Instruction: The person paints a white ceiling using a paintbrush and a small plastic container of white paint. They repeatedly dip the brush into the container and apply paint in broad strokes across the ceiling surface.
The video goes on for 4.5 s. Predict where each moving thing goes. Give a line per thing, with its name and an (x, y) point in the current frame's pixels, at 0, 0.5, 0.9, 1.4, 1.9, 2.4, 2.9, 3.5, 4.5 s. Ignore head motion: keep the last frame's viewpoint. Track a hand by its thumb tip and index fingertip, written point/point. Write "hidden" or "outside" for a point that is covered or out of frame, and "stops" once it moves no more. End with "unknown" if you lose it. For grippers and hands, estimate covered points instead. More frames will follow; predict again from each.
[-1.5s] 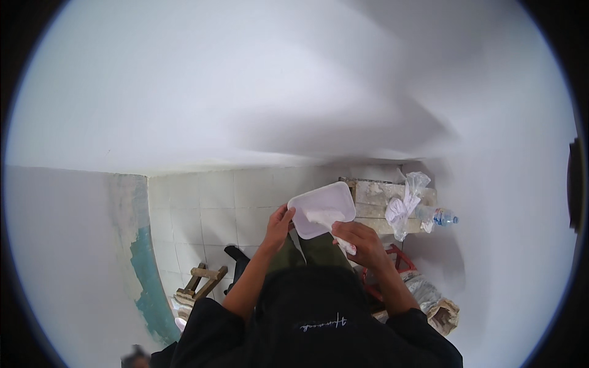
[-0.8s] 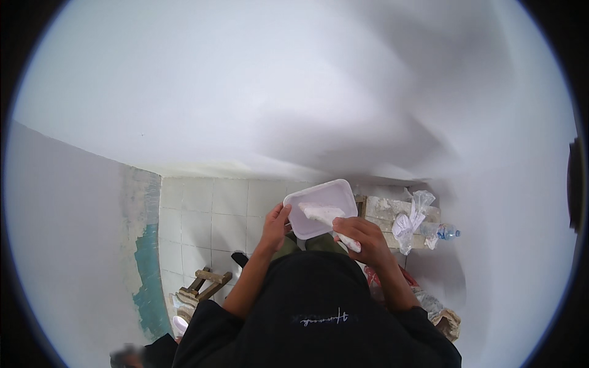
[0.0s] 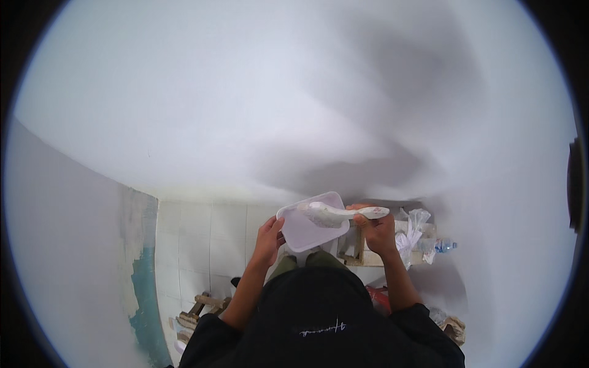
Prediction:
small plastic paint container: (312, 222) (308, 208) (304, 202) (303, 208) (305, 210) (304, 214) (302, 217) (301, 219) (303, 222)
wide white paintbrush: (341, 214) (336, 195) (353, 163) (338, 171) (346, 161) (344, 159) (343, 164) (332, 177) (327, 181)
left hand: (281, 218)/(287, 215) (274, 204)/(280, 202) (272, 201)/(278, 200) (272, 207)/(280, 205) (275, 208)/(281, 207) (274, 212)/(280, 210) (274, 215)/(278, 213) (272, 217)/(278, 215) (278, 215)/(283, 215)
right hand: (354, 217)/(350, 210) (346, 206)/(345, 194) (352, 192)/(354, 183) (338, 197)/(337, 189) (344, 190)/(343, 183) (342, 190)/(341, 182) (339, 198)/(339, 186) (331, 209)/(329, 193) (326, 208)/(323, 193)

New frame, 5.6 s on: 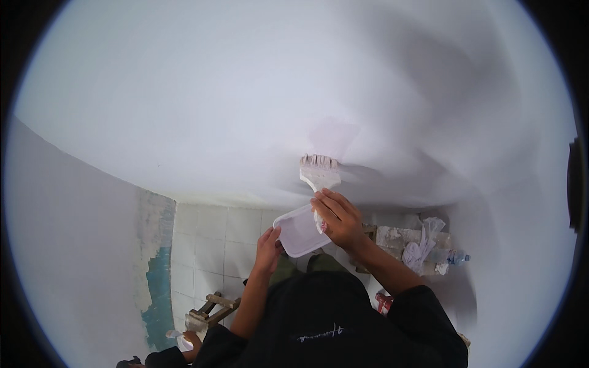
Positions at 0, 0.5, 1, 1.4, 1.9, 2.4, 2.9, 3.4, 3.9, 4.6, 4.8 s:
small plastic paint container: (304, 230) (296, 226) (295, 226) (294, 227) (295, 230) (299, 237) (301, 242) (299, 242) (297, 245) (302, 245) (304, 246)
wide white paintbrush: (320, 187) (315, 189) (316, 187) (310, 195) (326, 195) (321, 195) (318, 205) (327, 198) (315, 203) stops
left hand: (278, 228)/(283, 225) (269, 221)/(276, 220) (268, 222)/(275, 219) (266, 222)/(274, 219) (266, 227)/(273, 225) (272, 234)/(277, 232) (276, 240)/(281, 238) (274, 239)/(278, 237) (273, 240)/(277, 239) (278, 240)/(282, 238) (280, 242)/(284, 240)
right hand: (316, 219)/(316, 202) (314, 217)/(311, 202) (310, 219)/(311, 205) (309, 218)/(306, 203) (326, 220)/(324, 213) (319, 213)/(318, 202) (317, 229)/(314, 217) (321, 223)/(320, 213) (314, 224)/(311, 215) stops

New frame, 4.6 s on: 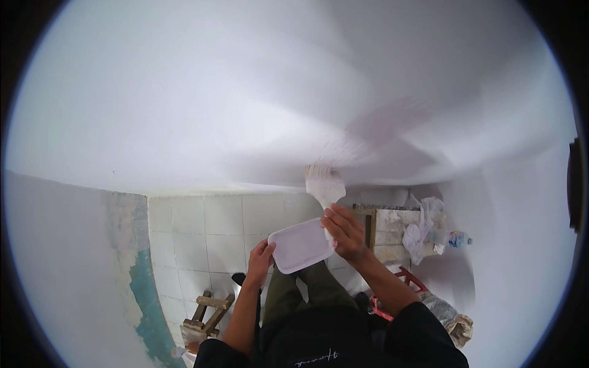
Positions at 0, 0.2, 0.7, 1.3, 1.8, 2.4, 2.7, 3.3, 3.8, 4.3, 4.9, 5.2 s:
wide white paintbrush: (327, 200) (323, 202) (339, 200) (361, 205) (355, 200) (360, 202) (356, 200) (354, 197) (350, 208) (323, 273) (322, 275) (309, 284)
left hand: (273, 244)/(277, 239) (275, 245)/(279, 240) (279, 247)/(283, 242) (279, 247)/(283, 241) (277, 244)/(284, 238) (267, 243)/(287, 234) (266, 239)/(286, 232) (261, 237)/(279, 229) (263, 238)/(279, 232) (270, 237)/(286, 230) (266, 238)/(283, 231) (264, 238)/(282, 232)
right hand: (326, 230)/(323, 219) (325, 228)/(321, 217) (340, 225)/(335, 217) (358, 239)/(359, 233) (350, 228)/(353, 221) (364, 248)/(355, 220) (353, 231)/(353, 225) (348, 230)/(349, 224) (350, 233)/(352, 224) (329, 292)/(323, 285) (325, 295)/(319, 288) (317, 302)/(306, 299)

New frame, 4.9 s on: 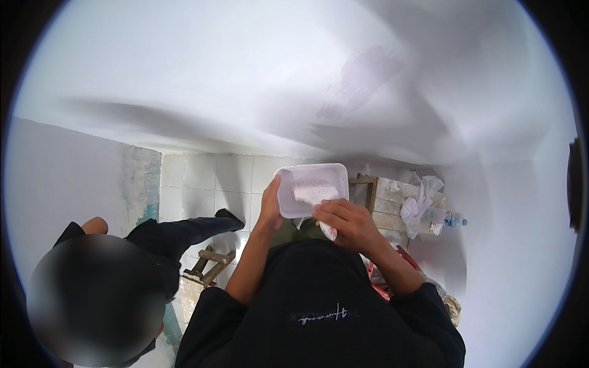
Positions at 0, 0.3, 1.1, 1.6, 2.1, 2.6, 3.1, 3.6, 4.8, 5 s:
small plastic paint container: (312, 190) (311, 190) (310, 190) (311, 188) (310, 183) (310, 178) (311, 176) (304, 172) (283, 182) (280, 181)
wide white paintbrush: (320, 205) (308, 212) (312, 210) (318, 210) (324, 206) (336, 199) (358, 177) (424, 90) (349, 108) (336, 121)
left hand: (275, 176)/(291, 174) (274, 176)/(290, 174) (272, 175)/(287, 171) (272, 171)/(287, 167) (273, 169)/(288, 166) (271, 166)/(285, 160) (271, 163)/(285, 158) (266, 164)/(281, 157) (242, 176)/(259, 168) (240, 175)/(257, 167)
right hand: (321, 226)/(316, 215) (314, 232)/(305, 225) (313, 232)/(308, 223) (320, 232)/(316, 221) (329, 226)/(324, 215) (340, 212)/(339, 201) (367, 185)/(362, 174) (428, 111)/(434, 94) (348, 145)/(338, 140) (338, 149)/(329, 139)

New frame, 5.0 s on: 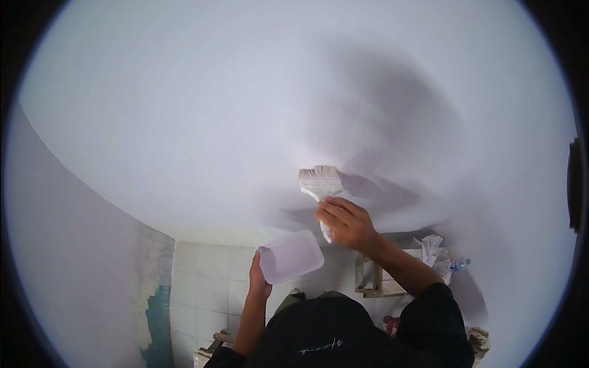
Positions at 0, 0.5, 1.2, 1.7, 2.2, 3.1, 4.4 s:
wide white paintbrush: (323, 198) (335, 158) (320, 142) (313, 211) (328, 203) (333, 198) (340, 196)
right hand: (328, 217)/(319, 210) (335, 187)/(328, 178) (321, 171)/(316, 157) (317, 232)/(310, 222) (328, 228)/(322, 217) (334, 215)/(329, 206) (339, 215)/(335, 208)

